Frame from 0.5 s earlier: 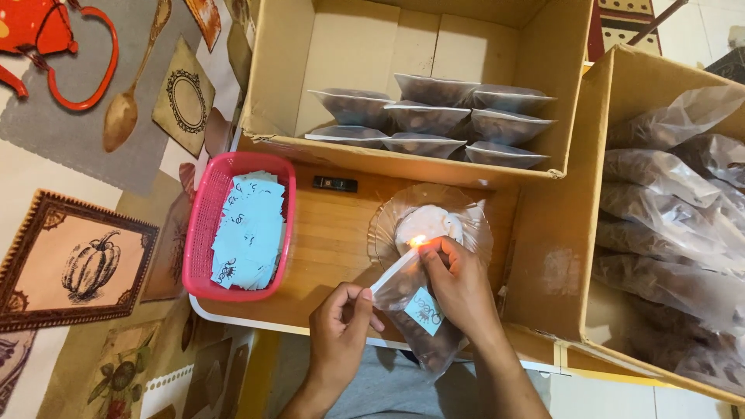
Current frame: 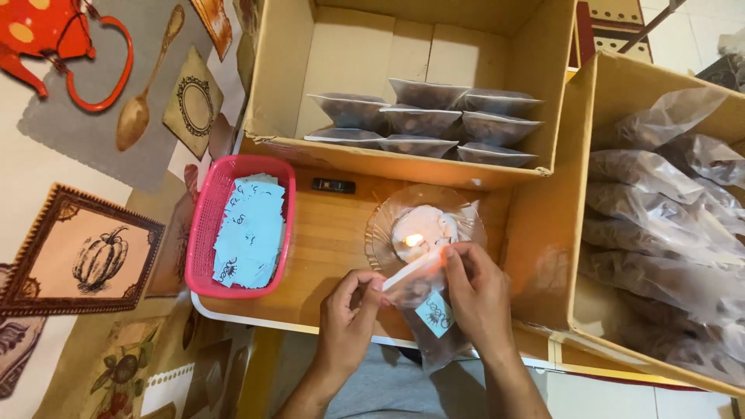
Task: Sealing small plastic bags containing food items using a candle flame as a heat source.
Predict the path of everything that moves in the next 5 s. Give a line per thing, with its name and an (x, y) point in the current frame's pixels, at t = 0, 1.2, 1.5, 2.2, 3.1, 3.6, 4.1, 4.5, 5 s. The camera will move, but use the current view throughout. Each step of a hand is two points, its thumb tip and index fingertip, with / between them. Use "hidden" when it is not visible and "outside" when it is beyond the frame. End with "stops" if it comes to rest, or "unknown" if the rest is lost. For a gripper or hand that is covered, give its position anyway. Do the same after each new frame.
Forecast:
small clear plastic bag of dark food with a light blue label: (433, 308) (445, 397) (443, 394) (446, 394) (434, 385) (416, 367) (421, 372) (419, 365) (398, 332)
left hand: (378, 283)/(386, 285) (414, 387)/(417, 381) (409, 376)/(413, 369) (417, 374)/(421, 370) (423, 364)/(428, 359) (388, 349)/(393, 343) (422, 352)/(424, 335) (408, 322)/(408, 325) (386, 276)/(389, 282)
right hand: (451, 251)/(442, 259) (478, 391)/(473, 354) (495, 368)/(496, 342) (445, 413)/(451, 307) (440, 367)/(456, 314) (475, 354)/(491, 309) (429, 352)/(423, 345) (441, 333)/(434, 331) (423, 283)/(419, 287)

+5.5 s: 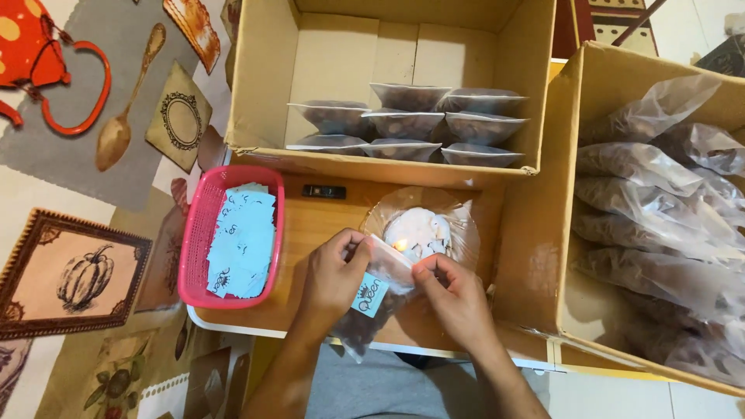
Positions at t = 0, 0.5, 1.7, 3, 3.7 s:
small clear plastic bag of dark food with a light blue label: (371, 296) (377, 285) (390, 311) (413, 398) (412, 400)
left hand: (366, 242)/(367, 256) (376, 230)/(373, 250) (391, 255)/(389, 271) (412, 376)/(413, 375) (416, 381)/(419, 370)
right hand: (418, 265)/(416, 285) (423, 261)/(417, 280) (435, 287)/(434, 306) (422, 381)/(431, 322) (416, 385)/(419, 378)

